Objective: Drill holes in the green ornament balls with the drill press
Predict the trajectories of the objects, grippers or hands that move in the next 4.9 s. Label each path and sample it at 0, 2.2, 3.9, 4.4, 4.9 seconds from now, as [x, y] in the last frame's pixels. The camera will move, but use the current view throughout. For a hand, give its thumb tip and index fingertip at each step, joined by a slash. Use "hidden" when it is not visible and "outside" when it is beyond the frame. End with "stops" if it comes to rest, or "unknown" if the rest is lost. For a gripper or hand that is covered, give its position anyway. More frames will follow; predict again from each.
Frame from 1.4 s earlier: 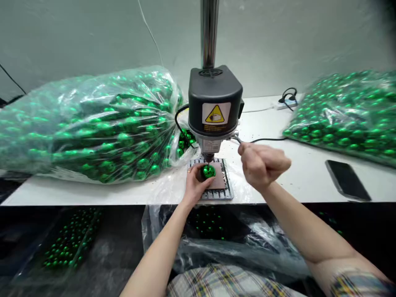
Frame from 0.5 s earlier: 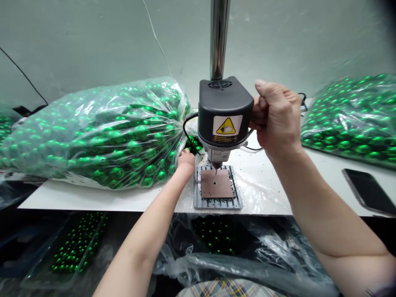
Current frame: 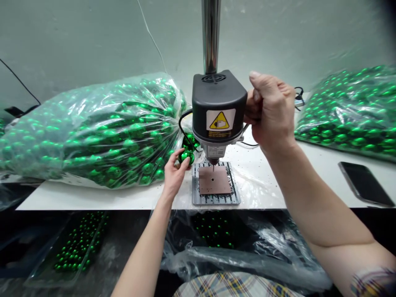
green ornament ball: [186, 158] [214, 176] hidden hidden hidden
green ornament ball: hidden hidden hidden [182, 155] [197, 176]
left hand: [188, 157]/[184, 149] [220, 182]/[212, 167] [193, 153]/[191, 148] [189, 165]/[189, 152] [191, 169]/[194, 170]

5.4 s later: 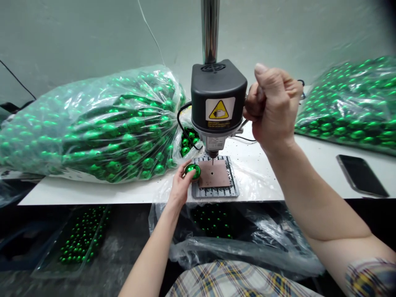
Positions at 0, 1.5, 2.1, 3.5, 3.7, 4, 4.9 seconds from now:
drill press feed lever: [245, 122] [247, 122] [244, 133] [245, 121] stops
green ornament ball: [193, 172] [213, 170] [213, 170] hidden hidden hidden hidden
green ornament ball: hidden hidden hidden hidden hidden [186, 144] [203, 169]
left hand: [196, 169]/[190, 162] [218, 176]/[212, 162] [219, 176]/[212, 162] [193, 157]/[195, 155] [197, 150]/[196, 148] [191, 156]/[191, 146] [207, 166]/[201, 161]
right hand: [263, 55]/[266, 102] [274, 55]/[267, 106] [251, 135]/[269, 158] [256, 63]/[266, 102] [256, 62]/[264, 103] [261, 61]/[264, 101] [262, 58]/[265, 99]

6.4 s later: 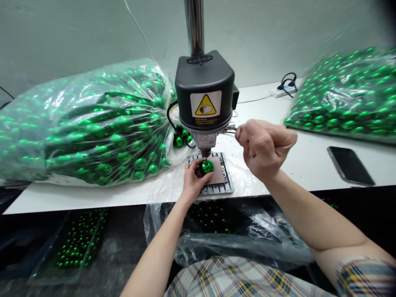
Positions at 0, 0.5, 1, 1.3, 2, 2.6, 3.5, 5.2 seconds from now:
drill press feed lever: [235, 130] [236, 136] [235, 119] stops
green ornament ball: [207, 167] [207, 167] [205, 169] [206, 224] hidden hidden hidden hidden
green ornament ball: hidden hidden hidden hidden [178, 143] [198, 167] [207, 168] [205, 226]
left hand: [212, 173]/[205, 161] [212, 173]/[205, 160] [210, 174]/[202, 164] [207, 194]/[202, 186] [185, 146]/[179, 136] [202, 171]/[198, 158] [212, 173]/[205, 160] [212, 219]/[204, 198]
right hand: [246, 129]/[257, 155] [235, 151]/[258, 165] [241, 70]/[250, 112] [241, 48]/[253, 94] [242, 47]/[254, 94] [254, 40]/[254, 90] [251, 49]/[255, 98] [249, 38]/[250, 91]

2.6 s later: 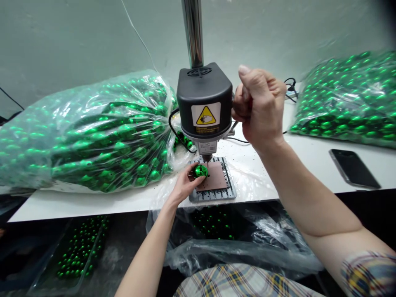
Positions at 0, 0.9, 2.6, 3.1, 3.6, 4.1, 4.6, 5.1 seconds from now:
green ornament ball: [200, 172] [209, 172] [208, 233] hidden hidden hidden hidden hidden
green ornament ball: hidden hidden hidden hidden hidden [187, 174] [196, 172] [204, 170]
left hand: [204, 176]/[200, 163] [214, 178]/[207, 164] [215, 225]/[207, 203] unknown
right hand: [250, 57]/[252, 99] [248, 64]/[253, 107] [245, 54]/[248, 100] [238, 61]/[249, 100] [245, 56]/[250, 99] [251, 49]/[251, 99] [255, 48]/[251, 96] [236, 55]/[247, 91]

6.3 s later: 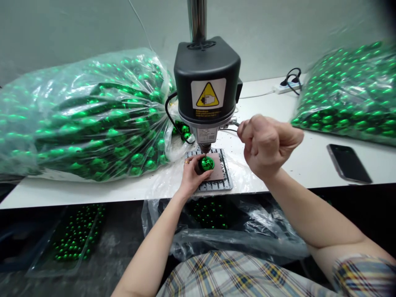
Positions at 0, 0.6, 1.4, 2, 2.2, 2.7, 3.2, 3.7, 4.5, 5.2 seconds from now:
drill press feed lever: [236, 125] [236, 120] [235, 113] [236, 109] [235, 110] [238, 111] [238, 113] [241, 106] [242, 107] [238, 126]
green ornament ball: [207, 164] [207, 164] [209, 222] hidden hidden hidden hidden hidden hidden hidden
green ornament ball: hidden hidden hidden hidden [183, 142] [177, 151] [187, 168] [198, 162] [206, 163] [206, 164]
left hand: [211, 170]/[205, 156] [212, 170]/[205, 156] [212, 214]/[204, 194] [190, 142]/[191, 134] [185, 146]/[185, 137] [185, 150]/[176, 143] [186, 164]/[184, 158] [200, 164]/[193, 154] [211, 170]/[204, 156] [212, 170]/[204, 156]

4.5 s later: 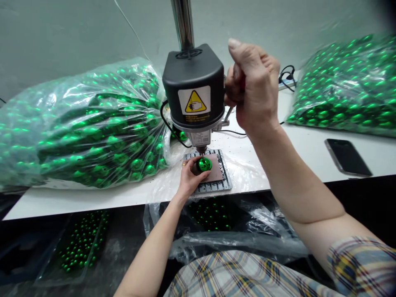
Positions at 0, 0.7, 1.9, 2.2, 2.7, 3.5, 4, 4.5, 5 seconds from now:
drill press feed lever: [230, 111] [229, 129] [225, 113] [224, 112] [226, 113] [229, 113] stops
green ornament ball: hidden hidden hidden hidden [174, 161] [201, 163] [200, 163] [203, 162] [204, 165]
left hand: [210, 171]/[202, 158] [210, 171]/[202, 158] [173, 153]/[179, 146] [180, 149]/[182, 144] [180, 163]/[173, 153] [205, 164]/[200, 156] [206, 165]/[199, 155] [206, 166]/[200, 154] [209, 171]/[203, 158]
right hand: [231, 28]/[243, 81] [233, 140]/[250, 159] [230, 34]/[243, 91] [231, 32]/[243, 90] [238, 23]/[245, 88] [258, 11]/[245, 85] [254, 9]/[245, 86] [233, 9]/[240, 76] [237, 11]/[244, 80]

